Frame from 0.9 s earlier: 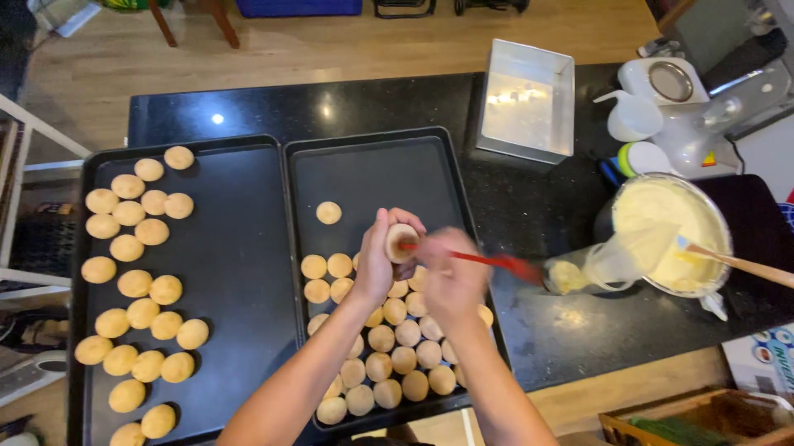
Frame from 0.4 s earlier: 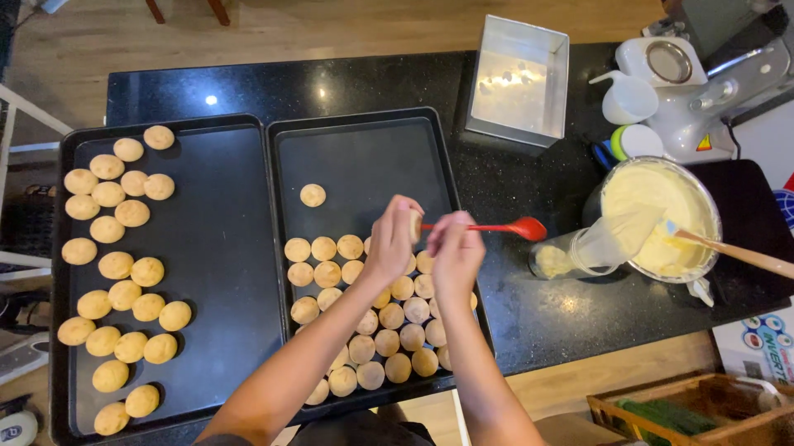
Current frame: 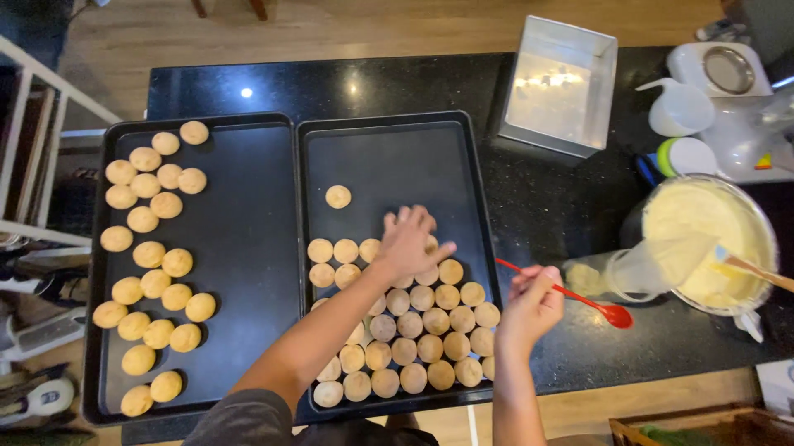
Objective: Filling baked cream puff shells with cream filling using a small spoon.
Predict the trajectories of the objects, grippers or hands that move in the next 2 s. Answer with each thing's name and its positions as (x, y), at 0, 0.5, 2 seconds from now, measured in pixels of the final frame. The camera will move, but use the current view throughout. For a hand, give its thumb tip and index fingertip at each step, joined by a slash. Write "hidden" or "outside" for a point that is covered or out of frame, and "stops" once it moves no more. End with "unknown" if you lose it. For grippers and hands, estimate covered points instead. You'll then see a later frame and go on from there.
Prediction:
red plastic spoon: (566, 291) (518, 256) (519, 308)
round cream puff shell: (428, 244) (410, 241) (410, 241)
round cream puff shell: (337, 196) (378, 205) hidden
left hand: (441, 240)/(423, 219) (362, 178)/(388, 197) (263, 278)/(229, 268)
right hand: (553, 269)/(525, 276) (494, 239)/(470, 252) (502, 287)/(478, 297)

